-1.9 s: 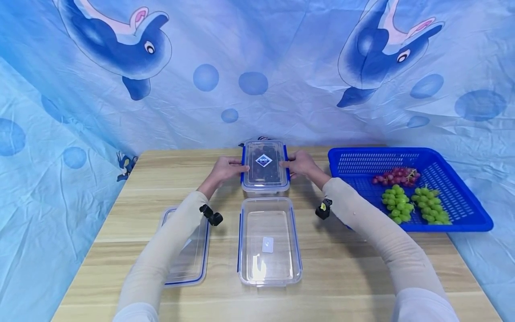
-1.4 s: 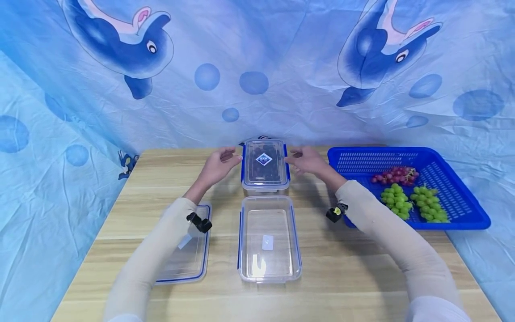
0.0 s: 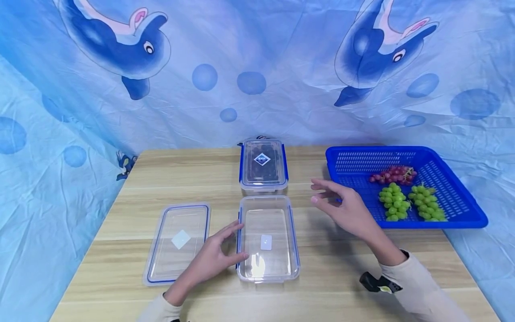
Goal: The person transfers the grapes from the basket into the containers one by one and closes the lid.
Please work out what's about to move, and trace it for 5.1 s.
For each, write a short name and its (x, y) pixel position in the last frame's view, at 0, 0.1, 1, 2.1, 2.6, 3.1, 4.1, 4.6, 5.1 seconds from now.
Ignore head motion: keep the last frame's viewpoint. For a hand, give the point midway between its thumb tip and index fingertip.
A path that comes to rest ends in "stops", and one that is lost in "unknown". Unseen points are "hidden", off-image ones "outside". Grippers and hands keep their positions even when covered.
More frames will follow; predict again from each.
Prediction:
green grape bunch: (394, 201) (394, 201) (394, 201) (394, 201) (393, 201) (392, 201) (395, 184) (371, 173) (325, 186)
right hand: (309, 190) (313, 189) (381, 176) (395, 191) (392, 195) (392, 196) (401, 179) (379, 167) (329, 178)

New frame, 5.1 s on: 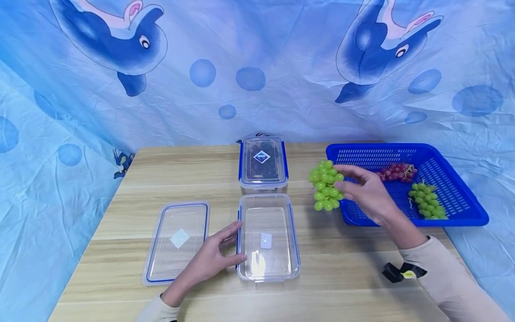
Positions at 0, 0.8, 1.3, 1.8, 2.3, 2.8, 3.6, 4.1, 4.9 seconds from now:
green grape bunch: (326, 185) (269, 210) (254, 219) (258, 224) stops
right hand: (330, 176) (269, 202) (254, 214) (254, 220) (257, 214) (277, 198) (385, 170) (421, 179) (432, 187)

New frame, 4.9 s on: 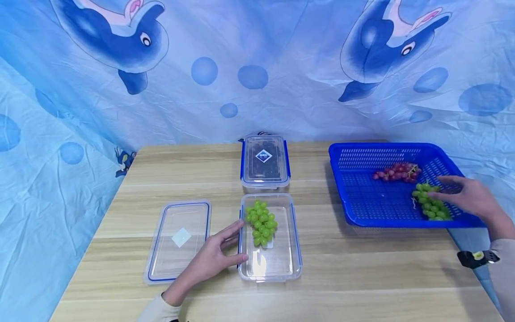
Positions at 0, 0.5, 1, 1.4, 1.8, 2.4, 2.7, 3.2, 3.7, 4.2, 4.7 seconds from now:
green grape bunch: (431, 202) (431, 201) (430, 200) (429, 190) (420, 172) (372, 172) (348, 179) (309, 202) (284, 217) (283, 227) (282, 225)
right hand: (437, 187) (428, 194) (429, 193) (431, 182) (425, 163) (376, 160) (349, 166) (305, 188) (278, 204) (273, 215) (273, 210)

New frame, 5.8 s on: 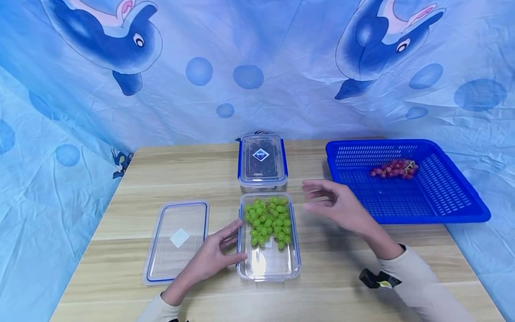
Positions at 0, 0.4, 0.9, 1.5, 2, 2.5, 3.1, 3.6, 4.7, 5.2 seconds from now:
red grape bunch: (396, 169) (396, 169) (396, 169) (396, 169) (390, 176) (391, 172) (388, 172) (388, 164) (308, 213) (271, 242)
right hand: (301, 195) (354, 167) (397, 155) (396, 162) (401, 166) (398, 172) (395, 166) (393, 153) (309, 194) (271, 228)

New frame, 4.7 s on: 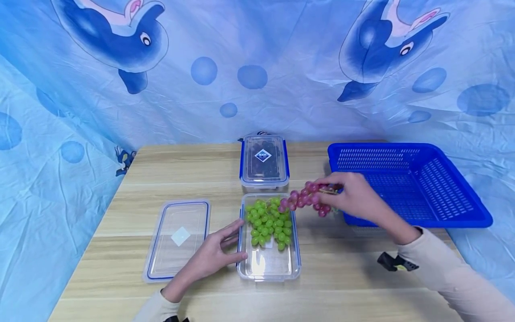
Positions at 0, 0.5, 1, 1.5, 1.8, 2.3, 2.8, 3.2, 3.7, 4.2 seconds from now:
red grape bunch: (309, 199) (271, 233) (265, 253) stops
clear lid with blue seal: (179, 239) (179, 239) (179, 239) (179, 239) (179, 239) (179, 239) (179, 239) (179, 239) (180, 239) (182, 228)
left hand: (240, 239) (240, 239) (240, 239) (240, 238) (240, 238) (217, 221) (164, 213) (149, 223) (149, 227) (153, 222)
right hand: (310, 193) (271, 227) (261, 253) (267, 247) (277, 232) (260, 206) (222, 212) (202, 221) (199, 231) (203, 217)

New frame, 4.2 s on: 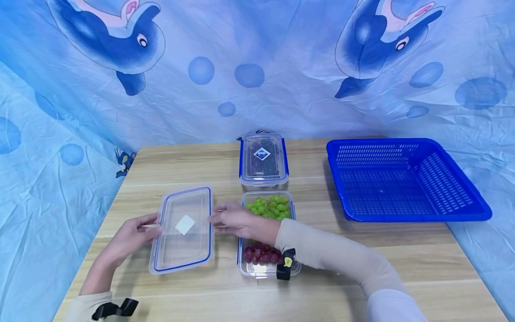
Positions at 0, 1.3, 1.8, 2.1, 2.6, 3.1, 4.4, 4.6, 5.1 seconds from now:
clear lid with blue seal: (183, 228) (266, 165) (268, 154) (271, 172) (271, 189) (271, 207) (268, 231) stops
left hand: (154, 223) (234, 163) (236, 160) (234, 172) (236, 181) (237, 201) (237, 226) (237, 227) (238, 223)
right hand: (204, 217) (288, 161) (290, 154) (293, 164) (298, 179) (298, 208) (292, 233) (291, 230) (289, 221)

